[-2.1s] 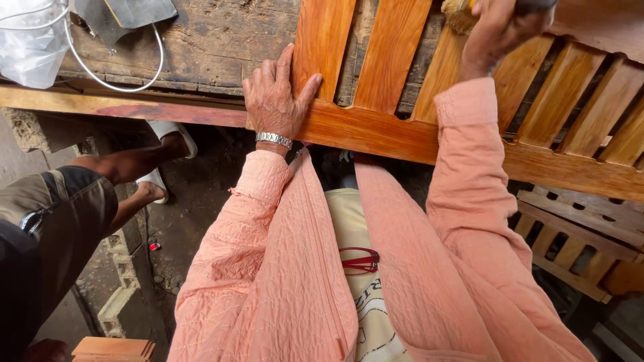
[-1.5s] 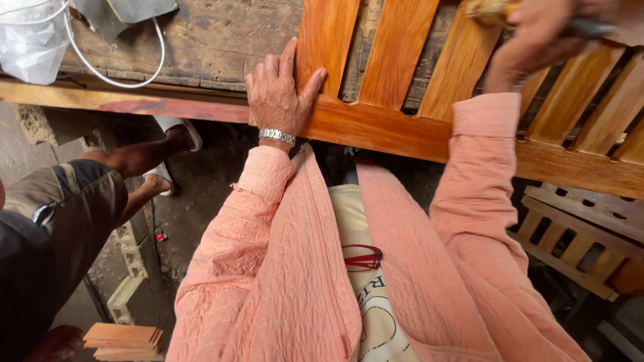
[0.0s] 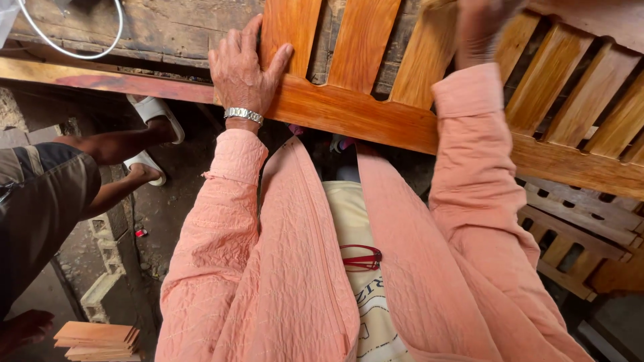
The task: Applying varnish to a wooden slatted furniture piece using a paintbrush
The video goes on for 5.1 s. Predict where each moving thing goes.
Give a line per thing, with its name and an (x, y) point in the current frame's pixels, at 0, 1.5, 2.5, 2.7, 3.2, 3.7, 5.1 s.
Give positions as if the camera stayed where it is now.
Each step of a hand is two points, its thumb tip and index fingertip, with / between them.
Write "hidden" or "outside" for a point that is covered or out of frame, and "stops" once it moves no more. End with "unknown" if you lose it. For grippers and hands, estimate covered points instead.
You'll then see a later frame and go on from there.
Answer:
paintbrush with black-tipped yellow handle: (448, 5) (466, 73) (439, 52) (448, 78) (471, 65) outside (449, 42)
right hand: outside (480, 31)/(482, 29) (456, 14)/(456, 17) (463, 32)/(466, 36) (491, 26)/(494, 23) outside (462, 24)/(454, 30)

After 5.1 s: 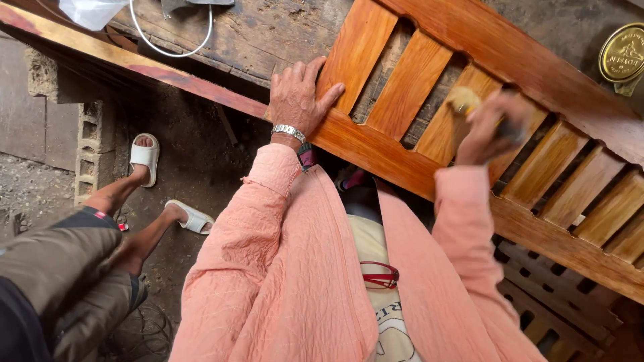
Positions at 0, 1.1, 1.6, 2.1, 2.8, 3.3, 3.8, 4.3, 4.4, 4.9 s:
paintbrush with black-tipped yellow handle: (485, 114) (412, 137) (412, 103) (410, 37) (390, 99) (434, 44) (450, 62) (403, 132) (426, 83) (373, 19)
left hand: (342, 87)/(321, 63) (341, 89)/(319, 65) (340, 87)/(318, 64) (336, 87)/(315, 65) (309, 94)/(301, 78) (307, 92)/(294, 86) (303, 90)/(294, 84) (294, 88)/(290, 81) (294, 89)/(289, 80) (287, 88)/(284, 78)
right hand: (498, 103)/(492, 106) (420, 115)/(415, 119) (422, 79)/(417, 80) (422, 13)/(415, 16) (396, 77)/(388, 80) (449, 17)/(447, 12) (464, 34)/(462, 31) (411, 115)/(407, 114) (436, 71)/(436, 70) (382, 1)/(379, 2)

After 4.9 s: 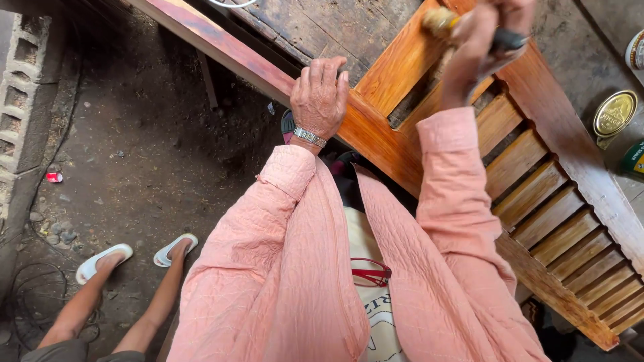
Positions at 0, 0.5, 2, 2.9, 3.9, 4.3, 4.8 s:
paintbrush with black-tipped yellow handle: (471, 30) (459, 13) outside (442, 145) (472, 170) (402, 103) (501, 192)
left hand: (345, 74)/(344, 62) (338, 77)/(343, 62) (334, 74)/(344, 55) (356, 72)/(358, 61) (345, 68)/(350, 47) stops
right hand: (487, 15)/(485, 15) outside/(460, 2) outside (437, 129)/(433, 132) (482, 146)/(481, 145) (399, 81)/(400, 81) (512, 172)/(512, 170)

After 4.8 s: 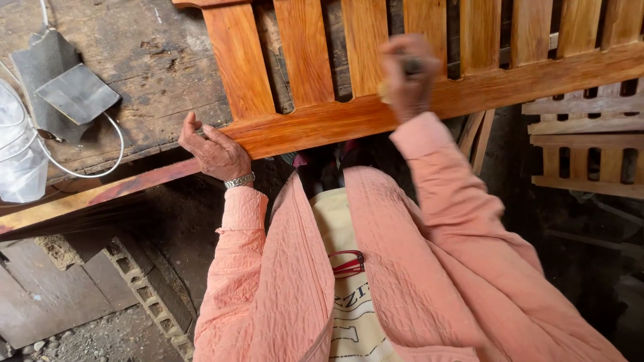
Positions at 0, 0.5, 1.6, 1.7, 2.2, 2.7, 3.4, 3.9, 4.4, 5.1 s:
paintbrush with black-tipped yellow handle: (401, 77) (510, 65) (578, 36) (576, 38) (594, 43) (561, 49) (571, 53) (608, 30) outside outside
left hand: (203, 129)/(191, 116) (347, 119)/(324, 94) (335, 85)/(309, 67) (335, 86)/(309, 67) (339, 86)/(312, 68) (348, 83)/(321, 61) (344, 83)/(318, 63) (347, 79)/(322, 60) (528, 103)/(544, 50) (528, 91)/(562, 47)
right hand: (390, 53)/(385, 54) (511, 36)/(509, 37) (574, 14)/(575, 16) (569, 14)/(573, 15) (583, 26)/(583, 29) (549, 37)/(555, 36) (567, 31)/(560, 37) (612, 2)/(605, 12) outside outside

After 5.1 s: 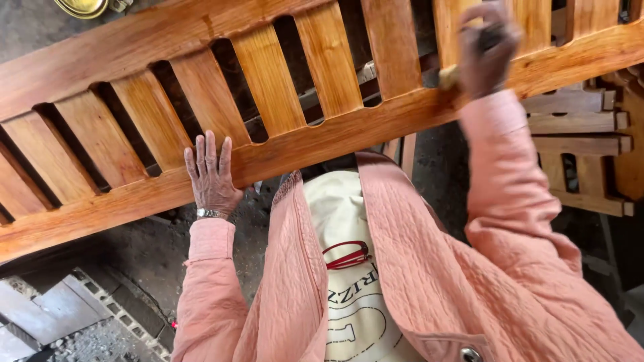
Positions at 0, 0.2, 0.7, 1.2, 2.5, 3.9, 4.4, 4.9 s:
slatted wooden furniture panel: (312, 70) (312, 70) (312, 70) (312, 70) (312, 70) (312, 70) (312, 70) (307, 86)
paintbrush with black-tipped yellow handle: (471, 56) (427, 67) (545, 44) (434, 85) (485, 143) outside outside (532, 162)
green and yellow varnish can: hidden hidden hidden hidden outside outside outside (533, 82)
left hand: (238, 173)/(227, 139) (254, 177)/(227, 141) (243, 180)/(227, 143) (229, 187)/(227, 140) (176, 72)/(123, 15) (238, 53)/(219, 3) (228, 56)/(214, 3) (220, 50)/(207, 0)
right hand: (466, 30)/(463, 23) (418, 49)/(416, 47) (557, 14)/(559, 5) (415, 69)/(417, 72) (507, 101)/(510, 98) outside outside (511, 132)/(529, 128)

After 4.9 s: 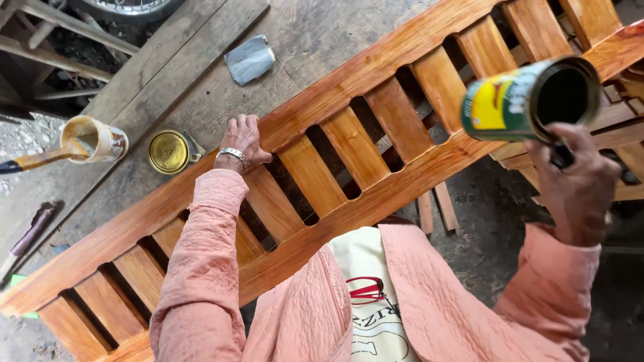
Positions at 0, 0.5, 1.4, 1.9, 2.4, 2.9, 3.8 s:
slatted wooden furniture panel: (334, 163) (325, 156) (297, 153) (287, 154) (283, 156) (267, 158) (260, 153)
paintbrush with black-tipped yellow handle: (563, 159) (570, 203) (514, 166) (530, 161) (516, 175) (509, 163) (506, 133)
green and yellow varnish can: (528, 101) (548, 159) (490, 130) (507, 123) (493, 140) (484, 129) (477, 105)
left hand: (269, 157)/(254, 127) (257, 154)/(242, 120) (209, 182)/(183, 145) (207, 174)/(187, 134) (203, 165)/(192, 134) (191, 176)/(169, 145) (185, 190)/(159, 167)
right hand: (532, 141)/(546, 134) (550, 183)/(566, 182) (498, 156)/(505, 151) (510, 148)/(521, 143) (497, 162)/(510, 160) (488, 151)/(500, 148) (485, 127)/(493, 123)

